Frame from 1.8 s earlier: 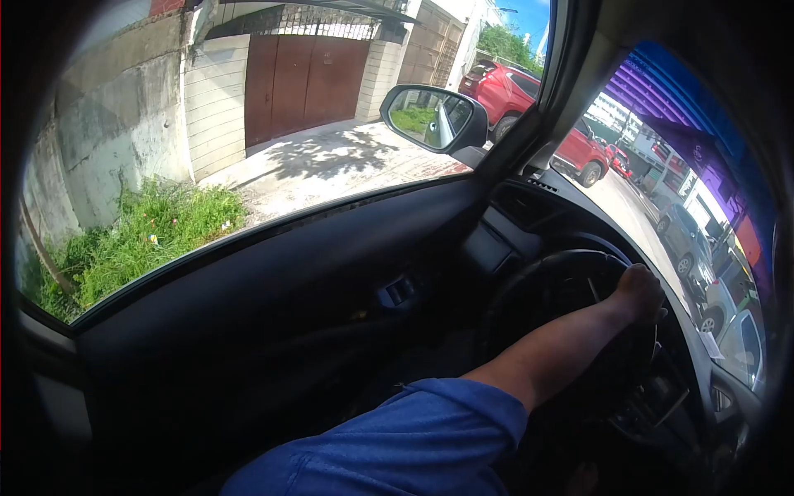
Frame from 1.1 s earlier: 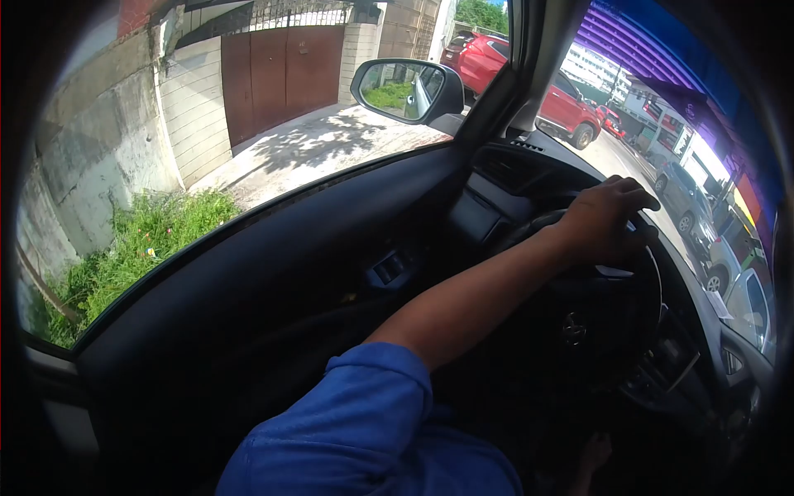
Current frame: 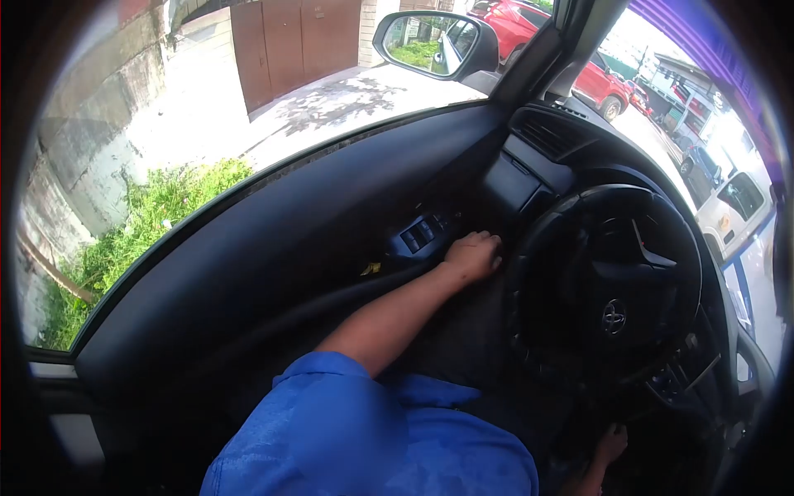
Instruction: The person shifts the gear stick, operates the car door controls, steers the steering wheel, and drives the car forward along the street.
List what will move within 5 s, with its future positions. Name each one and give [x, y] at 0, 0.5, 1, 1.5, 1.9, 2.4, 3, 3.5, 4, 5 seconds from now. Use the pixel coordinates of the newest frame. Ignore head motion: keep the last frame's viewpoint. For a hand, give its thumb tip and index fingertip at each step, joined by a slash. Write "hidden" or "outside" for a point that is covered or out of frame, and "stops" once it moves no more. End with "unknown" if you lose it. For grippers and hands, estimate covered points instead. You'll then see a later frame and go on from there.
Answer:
left hand: [498, 260]/[496, 246] [463, 216]/[460, 214] [479, 210]/[470, 206] [465, 218]/[462, 212] [464, 208]/[466, 206] [462, 215]/[463, 211] [461, 216]/[462, 211] [460, 216]/[462, 210] [464, 213]/[461, 209] [498, 321]/[495, 288]

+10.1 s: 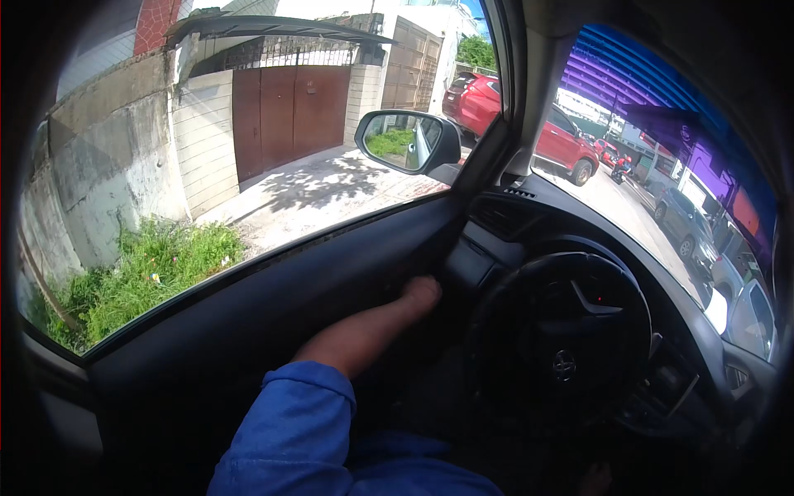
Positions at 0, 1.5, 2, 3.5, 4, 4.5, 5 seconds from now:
left hand: [428, 297]/[429, 295] [428, 296]/[429, 293] [427, 299]/[429, 295] [420, 284]/[414, 285] [420, 285]/[414, 287] [419, 293]/[417, 291] [443, 278]/[431, 277]

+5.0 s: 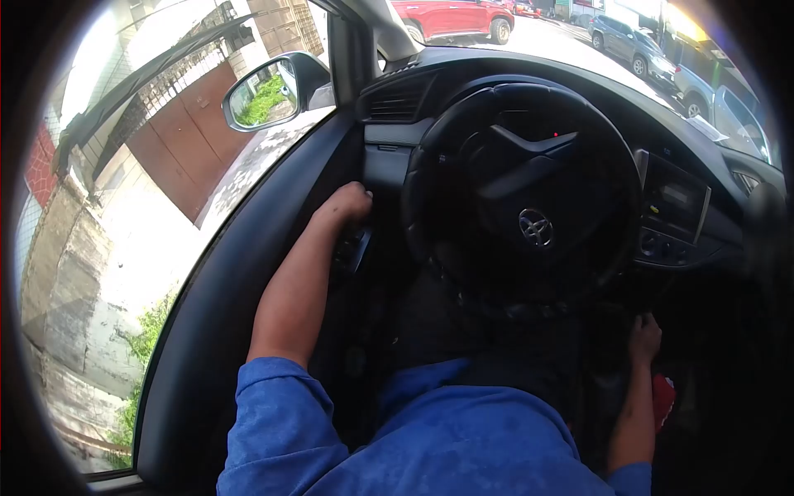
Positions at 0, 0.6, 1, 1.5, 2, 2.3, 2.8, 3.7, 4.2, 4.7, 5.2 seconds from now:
left hand: [370, 195]/[361, 201] [362, 221]/[362, 219] stops

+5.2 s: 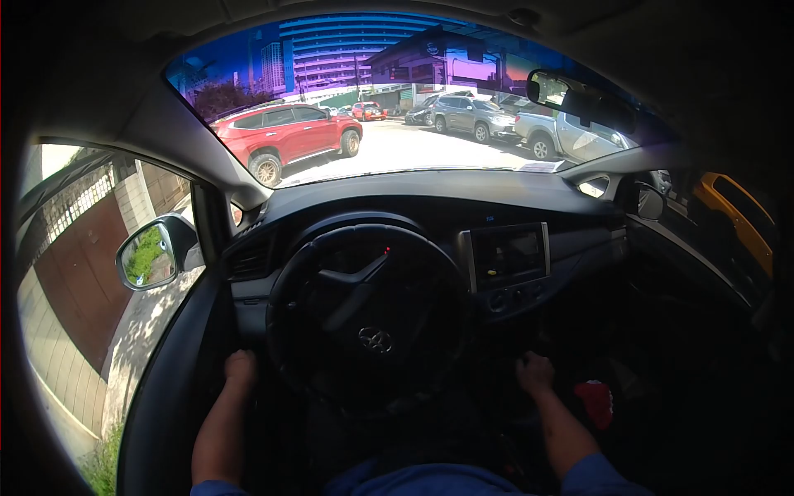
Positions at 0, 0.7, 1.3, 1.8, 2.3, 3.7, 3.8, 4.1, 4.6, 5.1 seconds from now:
left hand: [250, 364]/[249, 361] [250, 367]/[250, 364] [261, 362]/[250, 360] [262, 361]/[251, 358] [319, 214]/[305, 226] [412, 221]/[394, 226] stops

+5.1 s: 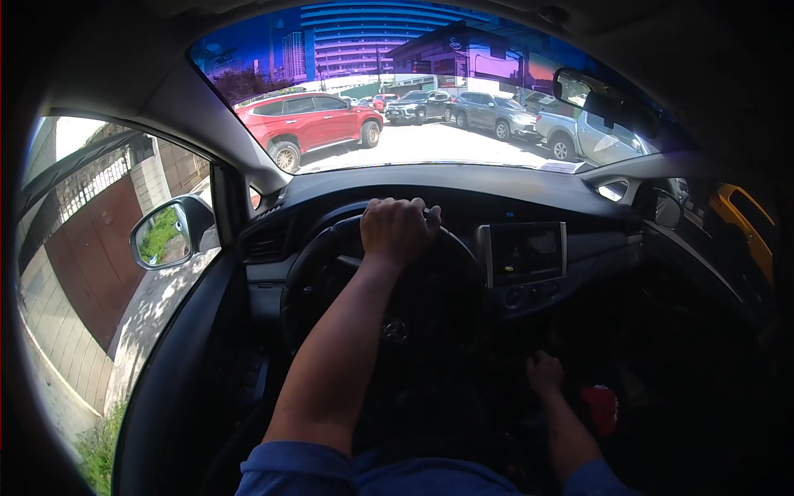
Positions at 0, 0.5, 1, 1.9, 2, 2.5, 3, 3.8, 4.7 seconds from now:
right hand: [530, 360]/[536, 359] [529, 360]/[535, 359] [529, 359]/[536, 358] [528, 360]/[535, 359] [528, 360]/[535, 358] [532, 353]/[538, 348] outside [580, 357]/[554, 357] [535, 363]/[536, 360]

